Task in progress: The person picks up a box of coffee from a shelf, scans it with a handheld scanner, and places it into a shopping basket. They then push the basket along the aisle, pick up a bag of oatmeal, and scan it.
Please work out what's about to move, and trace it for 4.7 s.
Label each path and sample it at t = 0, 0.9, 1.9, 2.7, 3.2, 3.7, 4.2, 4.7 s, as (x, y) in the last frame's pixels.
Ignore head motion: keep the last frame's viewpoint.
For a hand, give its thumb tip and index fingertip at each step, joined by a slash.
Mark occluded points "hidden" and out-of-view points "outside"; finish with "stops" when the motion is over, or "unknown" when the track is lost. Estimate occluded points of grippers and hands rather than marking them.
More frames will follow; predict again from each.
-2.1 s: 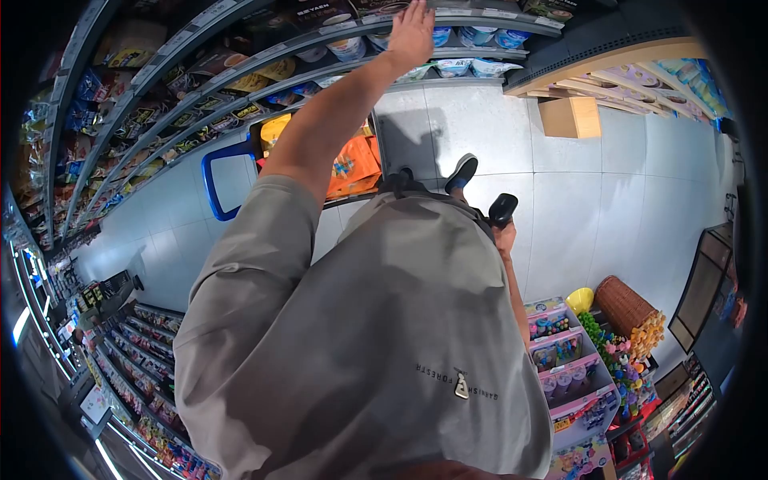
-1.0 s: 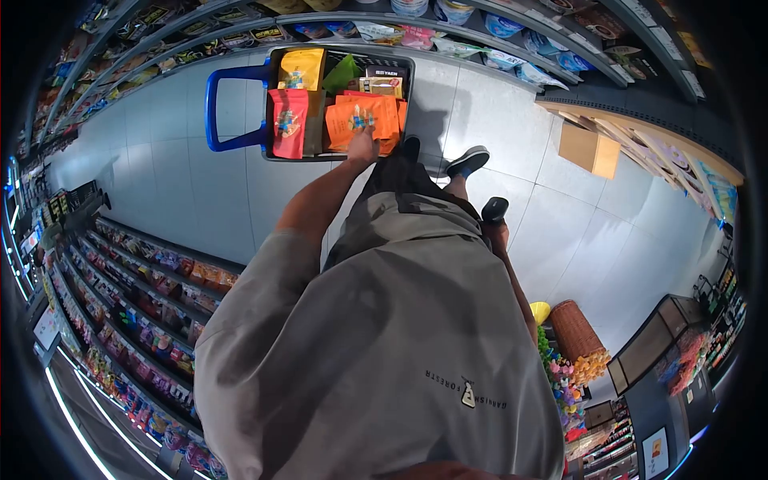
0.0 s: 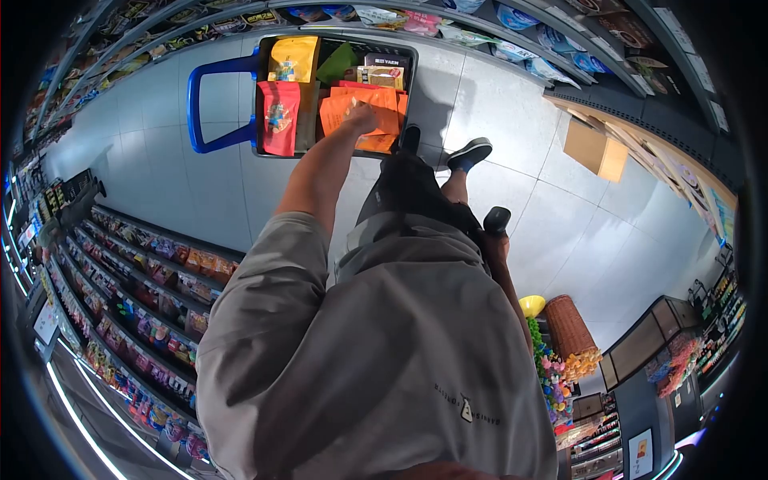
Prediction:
black handheld barcode scanner: (496, 222) (496, 207) (508, 241) (444, 219) (422, 227) (431, 232) (434, 220) (411, 218)
left hand: (372, 116)/(365, 101) (348, 160)/(344, 161) (226, 137)/(193, 136) (211, 108)/(198, 103) (208, 101)/(204, 105) stops
right hand: (480, 229)/(487, 232) (479, 214)/(493, 211) (495, 249)/(497, 248) (428, 226)/(439, 225) (405, 229)/(416, 230) (416, 232)/(423, 233) (416, 231)/(422, 228) (393, 226)/(403, 224)

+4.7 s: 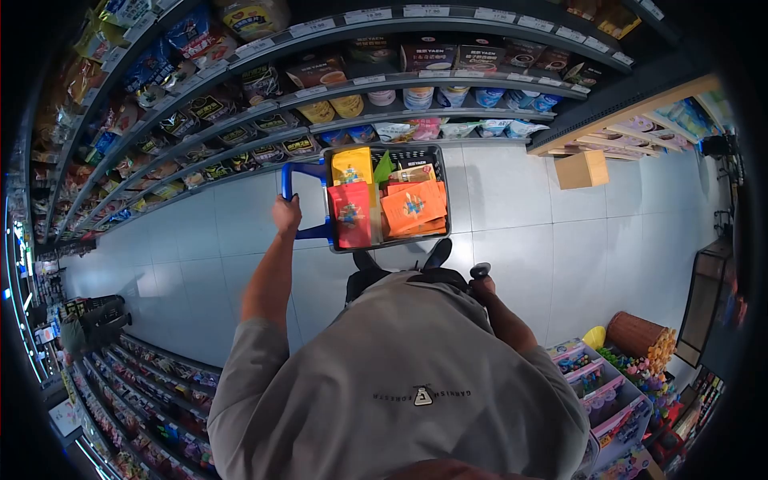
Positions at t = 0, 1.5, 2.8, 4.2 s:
black shopping basket with blue handle: (386, 198) (379, 200) (359, 207) (335, 207)
black handheld barcode scanner: (480, 272) (431, 267) (373, 289) (374, 296)
left hand: (296, 195)/(290, 201) (298, 193)/(294, 198) (297, 191)/(294, 195) (258, 199)/(254, 202)
right hand: (468, 284)/(474, 282) (417, 276)/(425, 273) (359, 289)/(371, 286) (362, 305)/(371, 300)

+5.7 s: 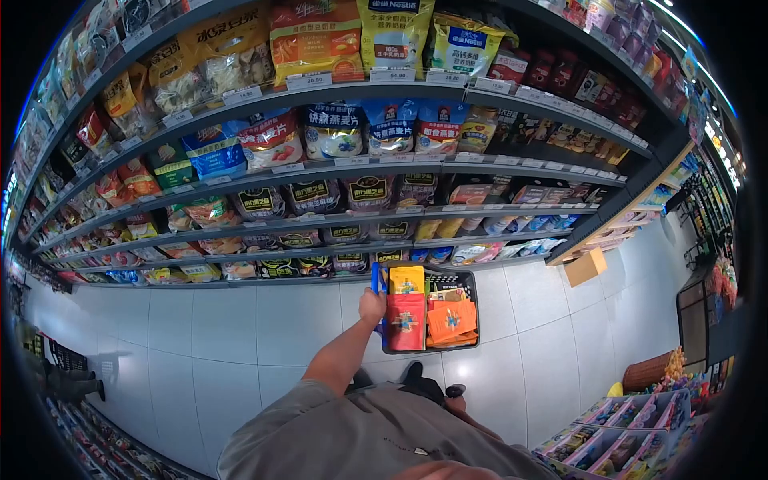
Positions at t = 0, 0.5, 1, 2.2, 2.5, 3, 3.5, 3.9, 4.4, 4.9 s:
black shopping basket with blue handle: (430, 308) (430, 308) (435, 307) (400, 312) (387, 313) (383, 312) (389, 312) (390, 314) (376, 313) (350, 314)
black handheld barcode scanner: (455, 391) (460, 376) (462, 377) (412, 403) (403, 405) (410, 396) (420, 389) (418, 391) (400, 400) (377, 410)
left hand: (382, 291)/(373, 294) (376, 291)/(366, 294) (374, 293)/(364, 293) (351, 294)/(346, 293) (338, 293)/(334, 291) (329, 292)/(323, 291) (330, 291)/(322, 291) (330, 290)/(321, 289) (320, 290)/(314, 290) (297, 293)/(294, 293)
right hand: (442, 397)/(449, 396) (452, 385)/(457, 382) (452, 385)/(456, 383) (399, 409)/(406, 407) (388, 411)/(395, 412) (396, 402)/(406, 403) (408, 399)/(416, 399) (405, 398)/(415, 399) (390, 403)/(395, 407) (363, 415)/(371, 415)

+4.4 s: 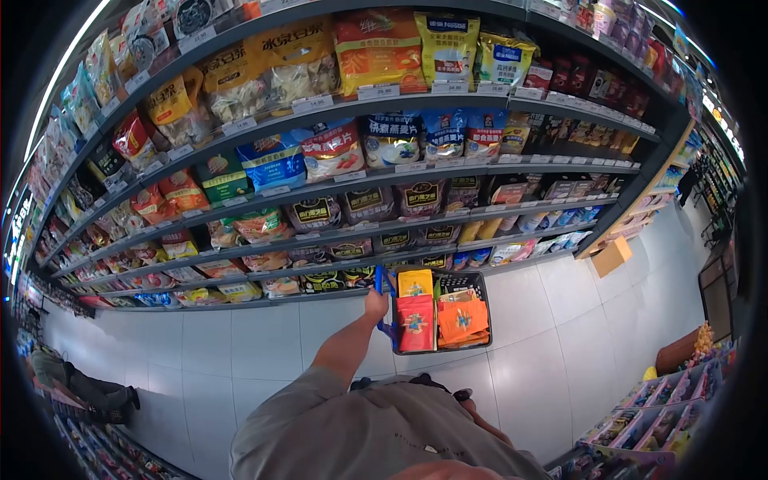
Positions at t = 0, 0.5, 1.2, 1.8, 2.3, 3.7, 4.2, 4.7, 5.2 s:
black shopping basket with blue handle: (440, 310) (416, 313) (385, 316) (390, 315) (394, 314) (363, 319) (338, 319) (327, 318) (334, 318)
black handheld barcode scanner: (462, 395) (442, 407) (427, 409) (435, 386) (444, 384) (394, 407) (372, 404) (373, 405) (384, 397)
left hand: (385, 293)/(378, 294) (361, 298)/(357, 299) (332, 299)/(327, 300) (331, 300)/(325, 301) (329, 300)/(323, 300) (314, 297)/(311, 298) (292, 296)/(291, 298) (280, 297)/(279, 297) (280, 299)/(276, 299)
right hand: (453, 399)/(458, 402) (429, 413)/(435, 413) (410, 414)/(418, 415) (423, 395)/(432, 393) (433, 393)/(441, 393) (379, 412)/(388, 411) (355, 408)/(369, 405) (358, 409)/(368, 409) (370, 405)/(382, 404)

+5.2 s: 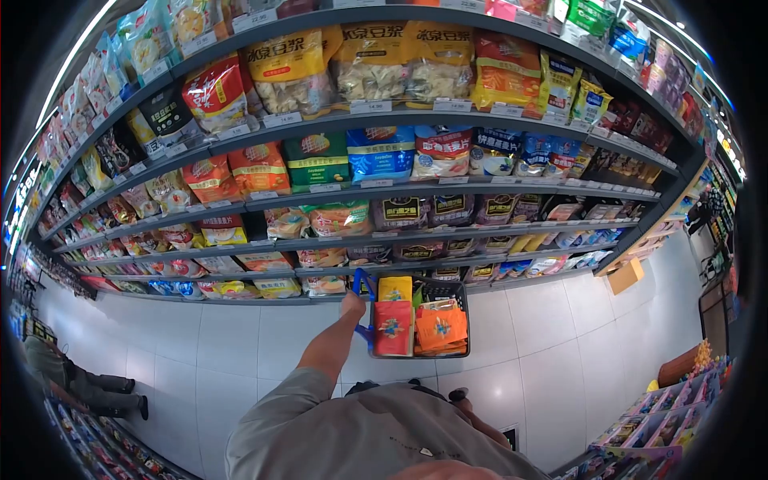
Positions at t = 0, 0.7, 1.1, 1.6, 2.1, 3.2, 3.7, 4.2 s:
black shopping basket with blue handle: (420, 317) (425, 318) (426, 317) (424, 315) (423, 316) (418, 315) (409, 316) (387, 319)
black handheld barcode scanner: (457, 395) (477, 395) (476, 388) (477, 390) (475, 391) (459, 395) (430, 394) (410, 407)
left hand: (362, 297)/(355, 297) (358, 298)/(353, 295) (359, 297)/(353, 295) (358, 298)/(353, 296) (357, 297)/(352, 296) (358, 297)/(352, 295) (356, 297)/(353, 296) (339, 295)/(339, 294)
right hand: (445, 403)/(453, 402) (464, 399)/(471, 402) (464, 392)/(470, 395) (463, 394)/(470, 397) (462, 397)/(468, 399) (441, 405)/(449, 404) (416, 404)/(426, 406) (398, 407)/(407, 399)

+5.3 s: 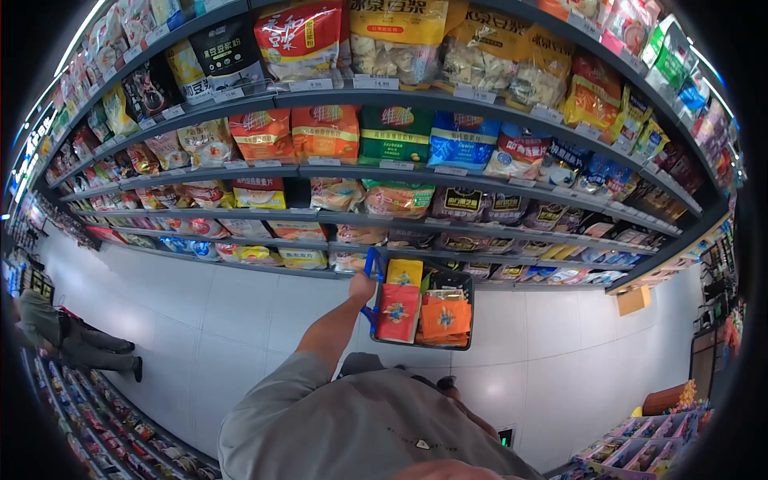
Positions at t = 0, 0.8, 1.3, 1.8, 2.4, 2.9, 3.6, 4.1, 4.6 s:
black shopping basket with blue handle: (425, 305) (430, 304) (424, 302) (409, 302) (377, 298) (360, 295) (358, 294) (360, 293) (340, 295)
black handheld barcode scanner: (446, 383) (449, 389) (438, 383) (407, 387) (379, 383) (381, 385) (397, 392) (396, 397) (375, 400)
left hand: (370, 278)/(366, 274) (370, 279)/(363, 277) (368, 280)/(365, 277) (364, 278)/(361, 277) (335, 273)/(333, 270) (316, 273)/(315, 272) (303, 278)/(302, 278) (300, 282)/(299, 285) (287, 281)/(287, 284)
right hand: (437, 388)/(445, 389) (440, 395)/(445, 393) (427, 391)/(431, 390) (399, 394)/(406, 393) (366, 387)/(374, 385) (368, 386)/(375, 389) (387, 395)/(394, 394) (384, 403)/(388, 402) (364, 403)/(369, 407)

